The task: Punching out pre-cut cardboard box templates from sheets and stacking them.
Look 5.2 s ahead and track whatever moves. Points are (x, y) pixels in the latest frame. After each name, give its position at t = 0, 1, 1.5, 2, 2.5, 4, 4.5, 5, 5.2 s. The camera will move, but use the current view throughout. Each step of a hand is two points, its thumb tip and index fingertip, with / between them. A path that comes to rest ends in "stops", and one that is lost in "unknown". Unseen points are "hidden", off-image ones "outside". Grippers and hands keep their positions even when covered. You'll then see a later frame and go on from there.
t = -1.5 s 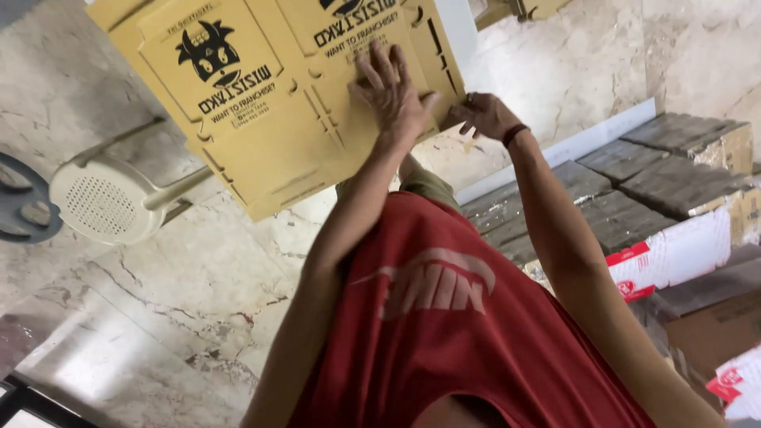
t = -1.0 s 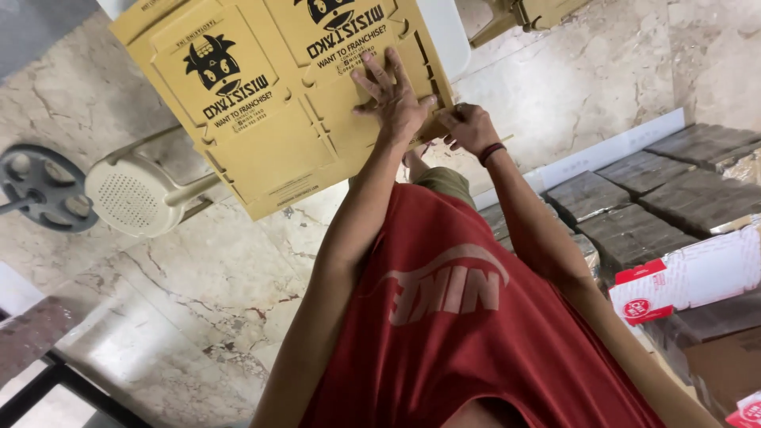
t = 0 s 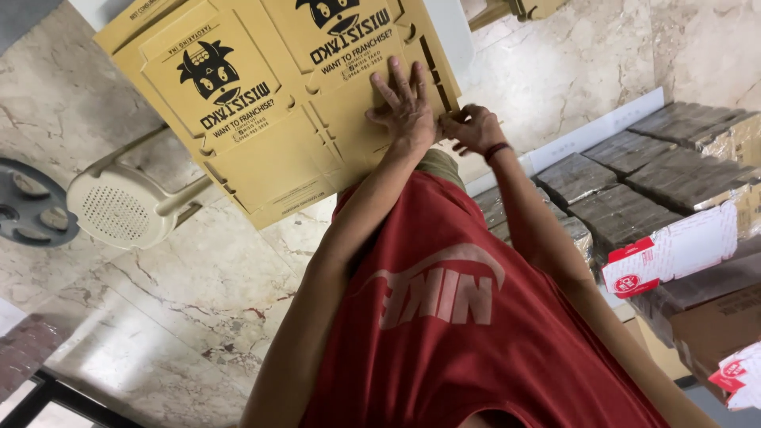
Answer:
printed cardboard box templates: (366, 74) (365, 74) (370, 74) (369, 71) (373, 82) (366, 73) (372, 62) (376, 53) (371, 52)
printed cardboard box templates: (247, 126) (249, 124) (254, 128) (250, 124) (254, 122) (264, 131) stops
die-cut cardboard sheet frame: (307, 101) (308, 97) (310, 98) (308, 91) (314, 95) (314, 91) stops
left hand: (422, 120)/(415, 58) (425, 123)/(415, 61) (363, 144)/(404, 131) (361, 144)/(401, 140) (354, 141)/(395, 115) (362, 133)/(400, 90) (373, 134)/(402, 91) (417, 130)/(413, 98) (441, 148)/(442, 100)
right hand: (443, 116)/(449, 120) (448, 122)/(452, 133) (383, 155)/(380, 177) (375, 158)/(368, 175) (347, 175)/(343, 184) (373, 162)/(375, 171) (374, 157)/(370, 183) (443, 136)/(438, 133) (471, 94)/(475, 92)

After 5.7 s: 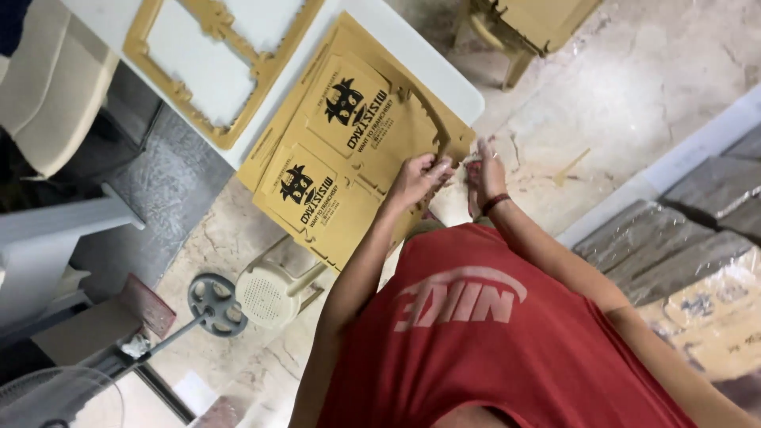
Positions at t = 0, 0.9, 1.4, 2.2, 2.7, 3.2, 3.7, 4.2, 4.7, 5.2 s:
printed cardboard box templates: (383, 137) (403, 136) (415, 136) (629, 96) (583, 43) outside outside outside outside outside
die-cut cardboard sheet frame: (354, 172) (350, 173) (344, 184) (342, 169) stops
left hand: (449, 168)/(452, 162) (387, 200)/(390, 199) (394, 203)/(395, 208) (467, 147)/(465, 136) (478, 6)/outside outside outside outside outside (344, 243)/(318, 245)
right hand: (470, 141)/(473, 145) (449, 134)/(459, 144) (463, 126)/(477, 137) (675, 96)/(685, 100) (699, 44)/(695, 38) (616, 8)/(626, 11) outside (596, 1)/outside (600, 68)/(593, 81) (412, 204)/(412, 203)

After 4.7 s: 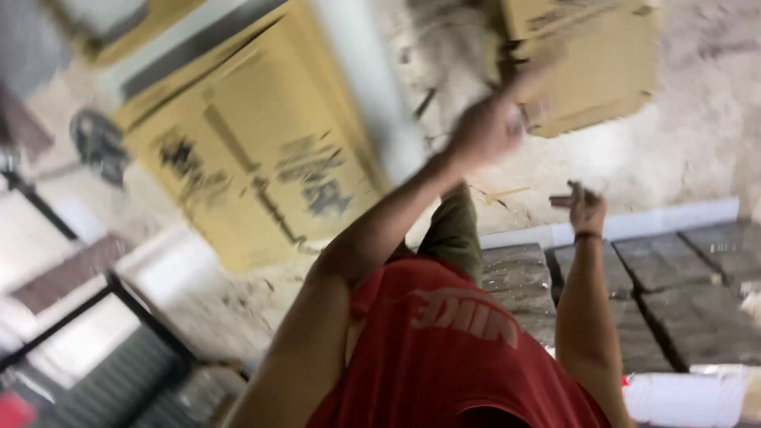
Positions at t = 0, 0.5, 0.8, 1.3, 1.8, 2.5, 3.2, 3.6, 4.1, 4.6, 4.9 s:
die-cut cardboard sheet frame: (256, 172) (256, 172) (269, 170) (272, 176) (260, 187) (268, 185) (256, 189) (266, 189) (262, 187) (248, 198) (248, 203)
left hand: (540, 105)/(542, 61) (242, 241)/(210, 236) (231, 259)/(226, 247) (299, 219)/(243, 187) (272, 227)/(245, 199) (299, 233)/(305, 234) (269, 223)/(274, 209) (311, 236)/(259, 192) (288, 228)/(252, 197) (230, 245)/(270, 245) (227, 244)/(273, 246)
right hand: (576, 180)/(564, 180) (320, 257)/(325, 245) (307, 237)/(309, 232) (297, 247)/(307, 236) (293, 255)/(297, 248) (301, 247)/(309, 245) (291, 253)/(305, 252) (283, 253)/(290, 253) (279, 252)/(285, 260) (249, 263)/(255, 274) (251, 258)/(255, 268)

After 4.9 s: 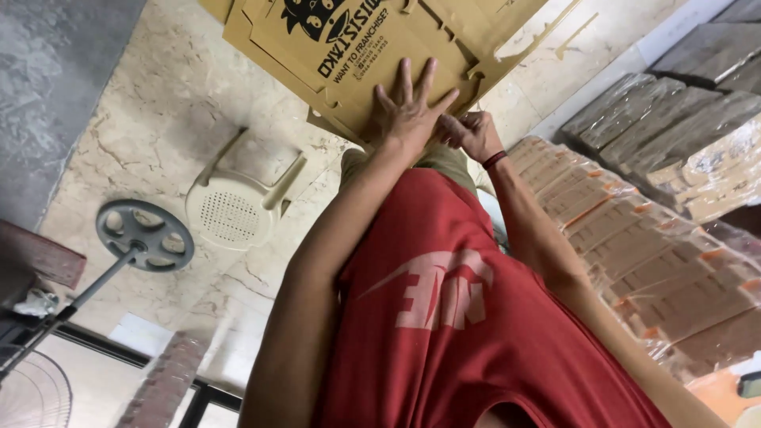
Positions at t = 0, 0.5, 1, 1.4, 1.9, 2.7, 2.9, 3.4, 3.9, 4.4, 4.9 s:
printed cardboard box templates: (369, 62) (368, 65) (374, 60) (372, 60) (377, 59) (376, 75) (375, 78) (377, 72) (375, 67) (382, 71) (383, 62)
die-cut cardboard sheet frame: (428, 14) (441, 26) (454, 33) (477, 60) (480, 75) (467, 122) (471, 119) (409, 21) (416, 3) (419, 15) outside
left hand: (402, 119)/(457, 91) (411, 121)/(458, 91) (403, 119)/(457, 92) (397, 131)/(448, 114) (392, 133)/(446, 100) (398, 127)/(454, 104) (402, 130)/(453, 101) (410, 138)/(451, 100) (411, 143)/(450, 101) (400, 128)/(450, 100) (438, 146)/(433, 123)
right hand: (440, 116)/(442, 139) (450, 104)/(452, 128) (448, 114)/(443, 133) (416, 149)/(427, 171) (402, 171)/(399, 179) (427, 156)/(414, 177) (430, 154)/(415, 169) (429, 148)/(415, 173) (425, 149)/(415, 170) (433, 148)/(416, 174) (437, 175)/(424, 177)

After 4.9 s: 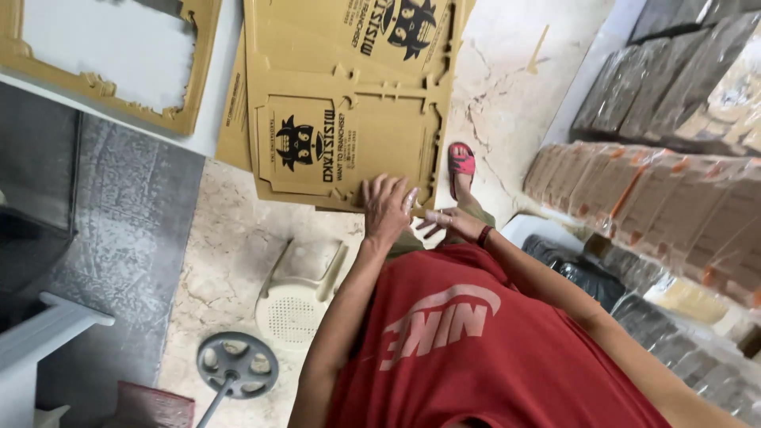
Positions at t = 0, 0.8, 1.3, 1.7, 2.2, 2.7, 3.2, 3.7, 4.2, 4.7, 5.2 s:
printed cardboard box templates: (347, 149) (348, 148) (338, 151) (331, 156) (336, 148) (347, 146) stops
die-cut cardboard sheet frame: (354, 88) (355, 79) (341, 79) (336, 75) (337, 75) (339, 81) (343, 83) (347, 75) (349, 82) (349, 77) (315, 61)
left hand: (419, 192)/(408, 177) (444, 30)/(445, 28) (454, 27)/(449, 23) (452, 28)/(450, 27) (463, 20)/(450, 12) (351, 206)/(311, 183) (348, 206)/(329, 184) (341, 188)/(322, 184) (346, 199)/(327, 186) (346, 201)/(336, 196) (296, 222)/(286, 205)
right hand: (427, 217)/(421, 223) (568, 125)/(561, 127) outside/(508, 6) outside outside outside outside outside outside outside outside

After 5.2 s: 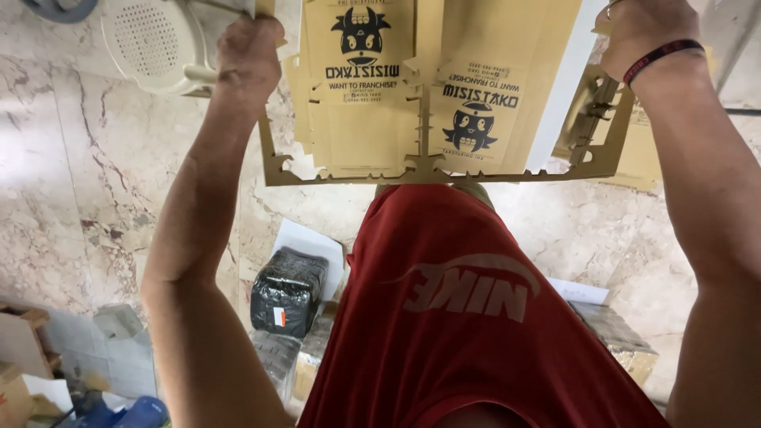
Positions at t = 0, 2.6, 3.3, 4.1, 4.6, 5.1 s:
printed cardboard box templates: (360, 95) (360, 95) (360, 95) (373, 102) (496, 134) (734, 210)
die-cut cardboard sheet frame: (426, 59) hidden outside stops

